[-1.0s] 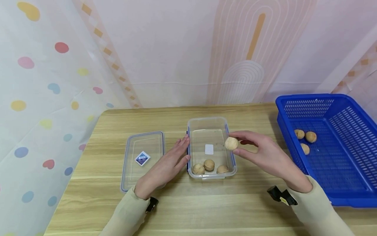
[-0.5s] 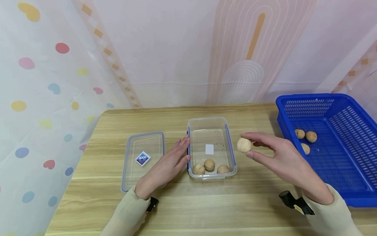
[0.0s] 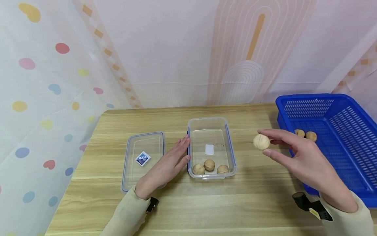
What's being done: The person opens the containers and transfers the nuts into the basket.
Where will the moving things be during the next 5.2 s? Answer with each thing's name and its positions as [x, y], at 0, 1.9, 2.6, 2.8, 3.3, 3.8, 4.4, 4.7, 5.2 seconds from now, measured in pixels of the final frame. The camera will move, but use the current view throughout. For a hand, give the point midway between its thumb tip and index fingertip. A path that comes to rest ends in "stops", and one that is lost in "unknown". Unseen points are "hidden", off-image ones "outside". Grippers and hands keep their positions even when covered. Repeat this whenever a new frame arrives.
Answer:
pale walnut: [262, 142] [332, 128] [331, 126] [329, 127] [326, 131] [322, 141] [318, 150] stops
right hand: [252, 142] [321, 122] [320, 122] [318, 123] [313, 129] [310, 139] [306, 148] stops

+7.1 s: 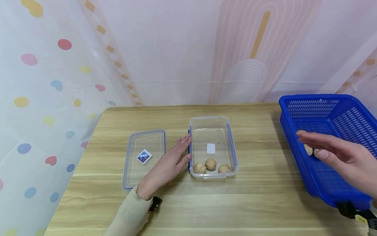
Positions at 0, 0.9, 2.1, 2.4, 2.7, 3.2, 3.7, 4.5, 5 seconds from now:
right hand: [295, 142] [270, 147] [215, 153] [209, 153] [203, 154] [195, 159] [192, 164] [192, 168] [192, 167]

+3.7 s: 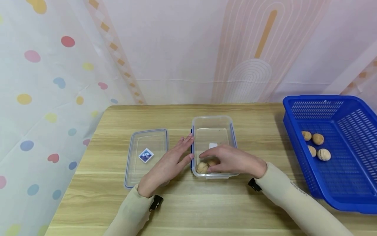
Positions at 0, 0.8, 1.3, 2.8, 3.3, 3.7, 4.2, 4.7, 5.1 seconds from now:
large oval walnut: [202, 168] [202, 168] [202, 168] [213, 157] [221, 155] [229, 155] [240, 154] [258, 153] [277, 152]
right hand: [195, 164] [194, 168] [194, 167] [206, 156] [214, 154] [222, 153] [233, 153] [252, 153] [268, 153]

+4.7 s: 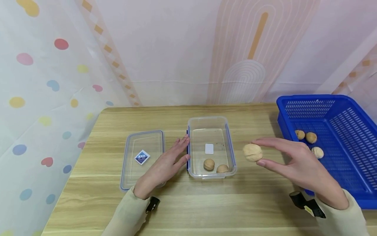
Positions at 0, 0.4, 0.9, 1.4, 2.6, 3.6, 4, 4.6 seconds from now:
large oval walnut: [253, 152] [271, 151] [294, 151] [315, 154] [324, 156] [317, 162] [316, 165] [315, 168]
right hand: [247, 153] [263, 153] [286, 151] [306, 149] [314, 151] [307, 160] [305, 163] [304, 164]

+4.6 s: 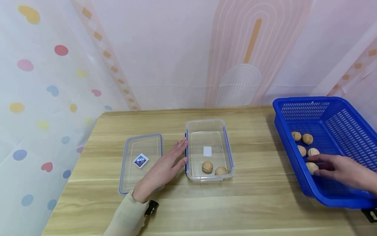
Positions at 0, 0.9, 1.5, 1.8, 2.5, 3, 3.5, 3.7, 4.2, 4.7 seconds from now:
right hand: [301, 165] [313, 150] [298, 149] [286, 151] [260, 152] [238, 153] [222, 153] [216, 154] [205, 155] [198, 158]

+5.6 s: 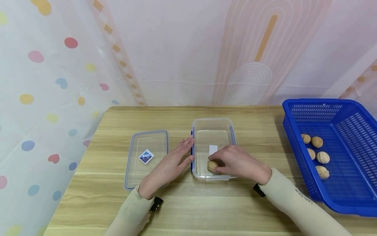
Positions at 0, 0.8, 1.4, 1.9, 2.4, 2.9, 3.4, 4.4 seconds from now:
tan walnut: [213, 167] [212, 162] [216, 158] [227, 155] [243, 155] [268, 156] [294, 156] [335, 157]
right hand: [202, 166] [202, 161] [207, 157] [219, 154] [235, 153] [259, 155] [285, 155] [327, 152]

